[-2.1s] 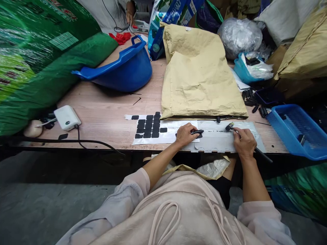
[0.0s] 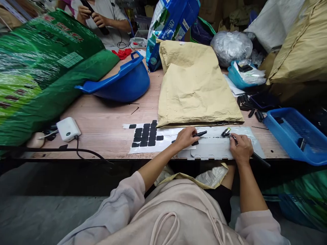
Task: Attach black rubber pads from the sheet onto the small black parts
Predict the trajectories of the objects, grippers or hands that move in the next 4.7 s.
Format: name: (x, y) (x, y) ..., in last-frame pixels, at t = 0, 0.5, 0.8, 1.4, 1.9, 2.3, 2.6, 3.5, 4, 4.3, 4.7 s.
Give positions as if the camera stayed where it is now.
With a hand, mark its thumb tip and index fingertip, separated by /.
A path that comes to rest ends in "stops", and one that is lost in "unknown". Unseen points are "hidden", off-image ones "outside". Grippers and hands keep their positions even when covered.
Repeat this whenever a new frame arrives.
small mallet with black handle: (226, 133) (227, 133) (228, 131) (198, 134) (197, 136) (221, 130) stops
slim black plastic part: (201, 133) (195, 138) (195, 138) (193, 137) (192, 136) (195, 136) (195, 136) hidden hidden hidden hidden
left hand: (198, 138)/(196, 135) (193, 141)/(193, 137) (193, 139)/(193, 137) (193, 139)/(194, 137) (192, 139)/(194, 137) (193, 139)/(193, 137) (193, 139)/(193, 137) (196, 146)/(197, 147) (191, 108)/(191, 108) (194, 112)/(193, 111) (197, 119)/(191, 119)
right hand: (232, 137)/(231, 134) (233, 137)/(232, 134) (233, 136)/(231, 132) (203, 140)/(198, 135) (205, 140)/(200, 136) (227, 134)/(224, 131) stops

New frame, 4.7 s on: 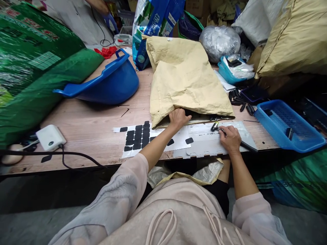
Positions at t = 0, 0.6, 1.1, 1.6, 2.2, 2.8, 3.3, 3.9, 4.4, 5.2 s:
small mallet with black handle: (215, 127) (215, 127) (216, 126) (191, 130) (192, 128) (212, 127) stops
slim black plastic part: hidden (186, 133) (188, 135) (186, 134) (187, 134) (188, 133) (195, 154) hidden hidden hidden
left hand: (189, 116)/(184, 117) (184, 136)/(185, 133) (184, 137)/(185, 135) (185, 137)/(185, 135) (185, 137)/(186, 135) (185, 137)/(185, 135) (189, 157)/(191, 152) (186, 170)/(187, 169) (176, 108)/(179, 103) (186, 138)/(185, 137)
right hand: (221, 130)/(219, 127) (220, 130)/(219, 127) (220, 130)/(219, 127) (196, 134)/(192, 130) (197, 133)/(193, 129) (218, 130)/(215, 127) stops

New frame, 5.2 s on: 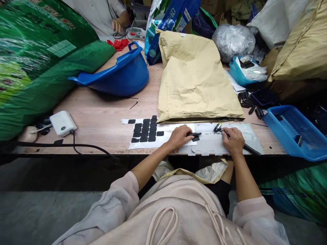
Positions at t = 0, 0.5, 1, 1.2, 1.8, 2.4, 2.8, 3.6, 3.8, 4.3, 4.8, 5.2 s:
small mallet with black handle: (218, 128) (214, 125) (198, 130) (203, 126) (197, 131) (201, 124) (204, 127) (202, 127) (202, 124) (197, 127) (196, 131) (227, 125)
right hand: (224, 132)/(222, 128) (219, 130)/(216, 126) (203, 135)/(199, 131) (206, 132)/(203, 128) (203, 135)/(198, 131) (204, 131)/(200, 127) (207, 134)/(205, 130) (206, 132)/(202, 129) (205, 132)/(200, 126) (201, 135)/(196, 130) (203, 136)/(199, 132) (231, 131)/(230, 127)

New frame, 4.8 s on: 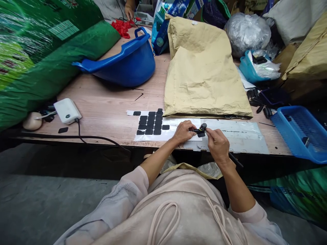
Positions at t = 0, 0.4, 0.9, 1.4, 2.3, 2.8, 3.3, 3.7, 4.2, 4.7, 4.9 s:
small mallet with black handle: (203, 127) (234, 123) (234, 126) (234, 126) (234, 126) (234, 126) (214, 124) (201, 123) (200, 128) (231, 125) (231, 125)
slim black plastic part: (197, 131) (200, 127) (203, 136) hidden hidden hidden hidden hidden hidden hidden hidden
left hand: (194, 132)/(196, 131) (196, 128)/(196, 130) (197, 137)/(199, 137) (196, 163)/(199, 158) (195, 104)/(190, 104) (194, 132)/(191, 131) (193, 132)/(193, 130) (194, 133)/(193, 130) (193, 132)/(193, 130) (194, 131)/(193, 131) (193, 128)/(192, 130)
right hand: (210, 132)/(205, 128) (238, 129)/(237, 125) (238, 132)/(237, 128) (238, 132)/(237, 128) (238, 133)/(237, 128) (238, 132)/(237, 128) (218, 130)/(215, 125) (206, 131)/(201, 126) (207, 133)/(203, 129) (237, 131)/(235, 127) (236, 131)/(234, 127)

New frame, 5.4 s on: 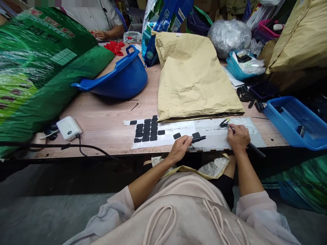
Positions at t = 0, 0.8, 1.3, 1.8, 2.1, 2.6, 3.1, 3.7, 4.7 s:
small mallet with black handle: (225, 124) (225, 123) (225, 124) (225, 123) (226, 124) (219, 120) (192, 127) (198, 127) (226, 123)
slim black plastic part: hidden hidden hidden (187, 120) (192, 135) (191, 133) (191, 133) (192, 133) (188, 126)
left hand: (192, 136)/(190, 146) (195, 153)/(195, 154) (179, 103)/(180, 104) (186, 124)/(185, 122) (188, 137)/(191, 135) (189, 136)/(190, 134) (190, 136)/(190, 135) (190, 136)/(191, 133) (185, 123)/(189, 131)
right hand: (230, 128)/(229, 124) (230, 128)/(229, 125) (231, 128)/(229, 125) (230, 129)/(229, 125) (230, 129)/(231, 124) (221, 129)/(219, 125) (197, 135)/(192, 129) (204, 134)/(199, 129) (231, 129)/(229, 124)

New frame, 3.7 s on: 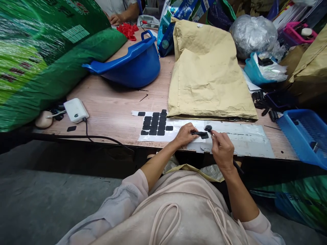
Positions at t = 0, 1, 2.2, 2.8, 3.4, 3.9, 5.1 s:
small mallet with black handle: (208, 129) (235, 128) (234, 128) (235, 128) (234, 128) (235, 128) (204, 130)
slim black plastic part: (199, 133) (197, 126) hidden hidden hidden hidden hidden
left hand: (197, 136)/(198, 134) (196, 123)/(198, 131) (210, 160)/(205, 159) (204, 125)/(205, 126) (200, 114)/(204, 112) (202, 135)/(203, 129) (196, 135)/(195, 133)
right hand: (214, 136)/(209, 131) (239, 135)/(238, 130) (239, 134)/(238, 130) (239, 134)/(238, 130) (238, 135)/(237, 131) (239, 135)/(238, 131) (211, 137)/(206, 131)

